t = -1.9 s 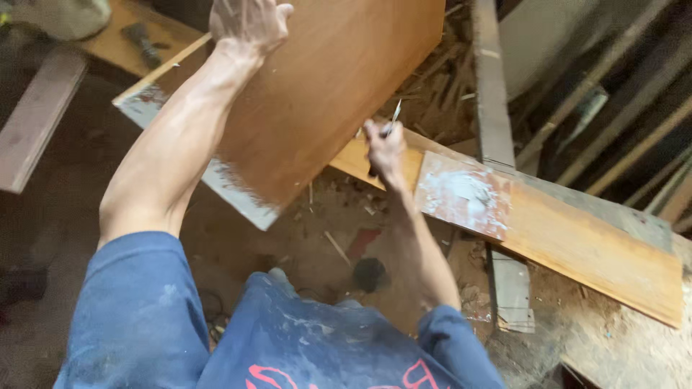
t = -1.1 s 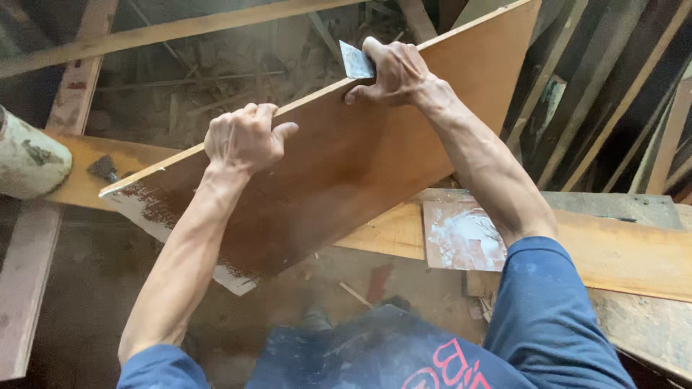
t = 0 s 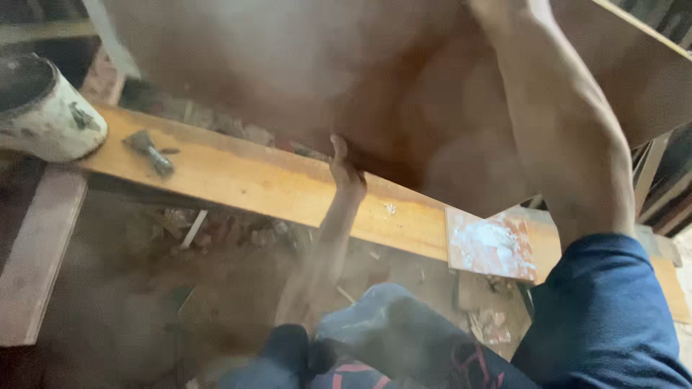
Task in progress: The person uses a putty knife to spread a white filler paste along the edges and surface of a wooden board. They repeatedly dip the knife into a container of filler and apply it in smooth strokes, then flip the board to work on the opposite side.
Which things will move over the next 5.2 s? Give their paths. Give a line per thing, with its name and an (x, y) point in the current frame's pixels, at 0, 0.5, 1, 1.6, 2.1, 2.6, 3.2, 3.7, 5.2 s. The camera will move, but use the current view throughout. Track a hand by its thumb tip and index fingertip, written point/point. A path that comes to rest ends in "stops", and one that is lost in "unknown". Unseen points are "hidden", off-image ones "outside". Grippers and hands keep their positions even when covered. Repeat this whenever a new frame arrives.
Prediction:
large brown wooden board: (378, 70) (406, 153) (459, 205) (456, 219) (458, 227) (545, 206) (545, 206) (545, 206) (501, 275)
putty knife with dark handle: hidden hidden (482, 176) (470, 195) (454, 184) (561, 238) (535, 216) (591, 285) (500, 331)
left hand: (334, 142)/(344, 135) (303, 149)/(261, 170) (331, 201)/(302, 216) (335, 210)/(291, 221) (318, 207)/(296, 224) (388, 231)/(378, 221) (485, 240)/(490, 220) (475, 264)/(486, 250) (428, 326)/(449, 292)

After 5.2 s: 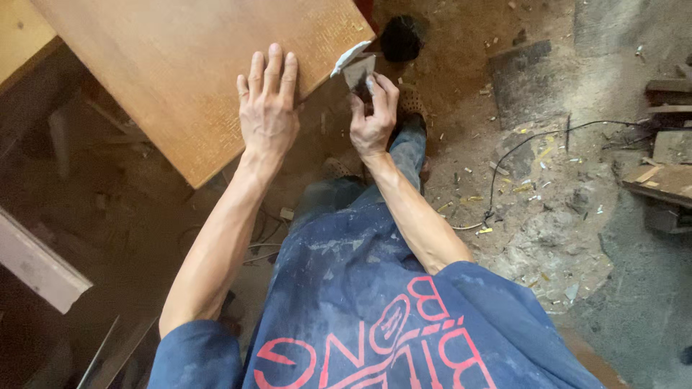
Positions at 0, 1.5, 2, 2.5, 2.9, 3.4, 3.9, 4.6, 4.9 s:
large brown wooden board: (195, 43) hidden (233, 77) (245, 48) (254, 43) (264, 82) (241, 12) outside outside
putty knife with dark handle: (363, 84) (313, 61) (289, 91) (295, 96) (308, 90) (388, 88) (394, 76) (377, 92) (441, 14)
right hand: (350, 89)/(370, 70) (331, 55)/(318, 68) (298, 82)/(294, 95) (295, 82)/(298, 97) (314, 70)/(314, 93) (391, 104)/(383, 84) (378, 91)/(394, 73) (370, 103)/(378, 84) (421, 42)/(439, 22)

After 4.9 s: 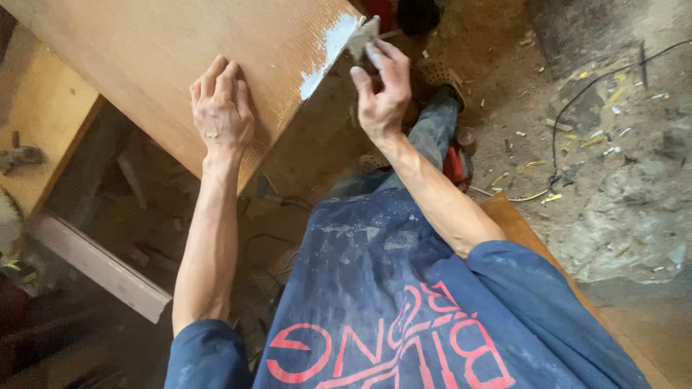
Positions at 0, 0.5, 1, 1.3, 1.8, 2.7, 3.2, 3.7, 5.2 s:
large brown wooden board: (178, 38) (195, 46) (215, 78) (240, 77) (250, 64) (221, 101) (221, 101) (221, 101) (149, 74)
putty knife with dark handle: (365, 49) (356, 91) (319, 136) (308, 126) (288, 142) (273, 88) (230, 133) (233, 129) (282, 140)
left hand: (238, 83)/(231, 64) (241, 86)/(238, 69) (237, 77)/(238, 58) (242, 67)/(239, 53) (231, 61)/(232, 56) (163, 186)/(156, 183) (187, 214)/(184, 207) (187, 209)/(179, 203) (205, 163)/(208, 134)
right hand: (353, 75)/(367, 55) (342, 99)/(353, 86) (308, 147)/(318, 129) (299, 137)/(310, 123) (280, 149)/(291, 138) (297, 76)/(269, 95) (229, 116)/(235, 138) (233, 108)/(239, 134) (273, 156)/(282, 140)

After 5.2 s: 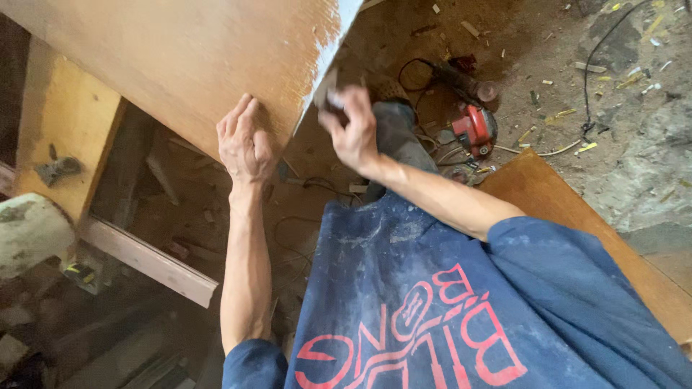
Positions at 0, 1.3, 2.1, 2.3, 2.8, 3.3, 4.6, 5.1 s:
large brown wooden board: (184, 38) (256, 18) (278, 30) (284, 49) (275, 55) (341, 53) (341, 53) (340, 3)
putty knife with dark handle: (330, 97) (387, 81) (375, 131) (371, 108) (354, 112) (442, 32) outside outside
left hand: (255, 132)/(254, 100) (299, 78)/(309, 51) (306, 62)/(320, 36) (309, 63)/(323, 35) (293, 60)/(305, 31) (320, 91)/(325, 66) (310, 105)/(309, 81) (310, 89)/(308, 67)
right hand: (322, 117)/(330, 96) (375, 104)/(393, 85) (366, 148)/(375, 131) (363, 119)/(374, 106) (351, 122)/(360, 113) (465, 46)/(444, 37) outside unknown

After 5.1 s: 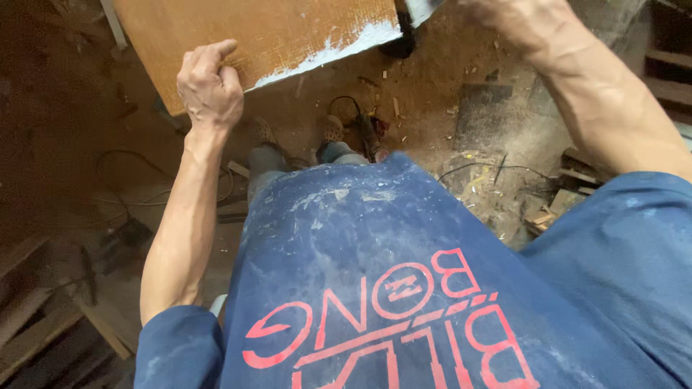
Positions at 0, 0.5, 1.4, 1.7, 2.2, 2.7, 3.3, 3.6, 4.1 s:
large brown wooden board: (259, 22) outside outside outside outside outside outside outside (290, 11)
putty knife with dark handle: (424, 10) (426, 7) (279, 117) (272, 135) (290, 149) (257, 114) (277, 111) (234, 123) (258, 137)
left hand: (220, 67)/(229, 45) (217, 62)/(227, 38) (245, 4)/outside (249, 3)/outside (246, 0)/outside outside outside outside (256, 14)/outside

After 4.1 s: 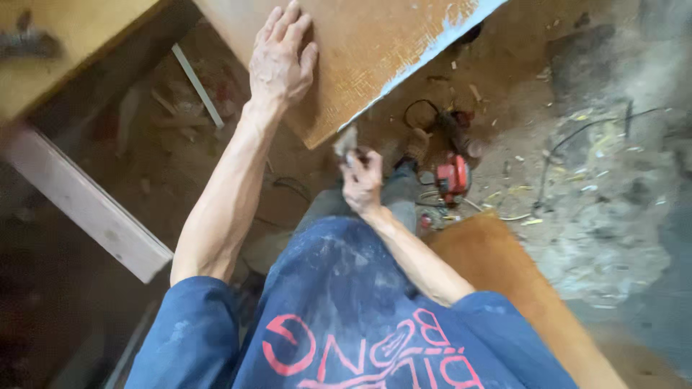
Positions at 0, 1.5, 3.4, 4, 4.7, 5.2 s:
large brown wooden board: (335, 27) outside hidden outside (340, 16) (312, 41)
putty knife with dark handle: (349, 149) outside (323, 64) (324, 113) (345, 80) (383, 97)
left hand: (312, 48)/(305, 15) outside unknown
right hand: (343, 161)/(346, 147) outside (339, 60)/(335, 86) (342, 102)/(333, 120) (368, 65)/(356, 81) (381, 120)/(385, 91)

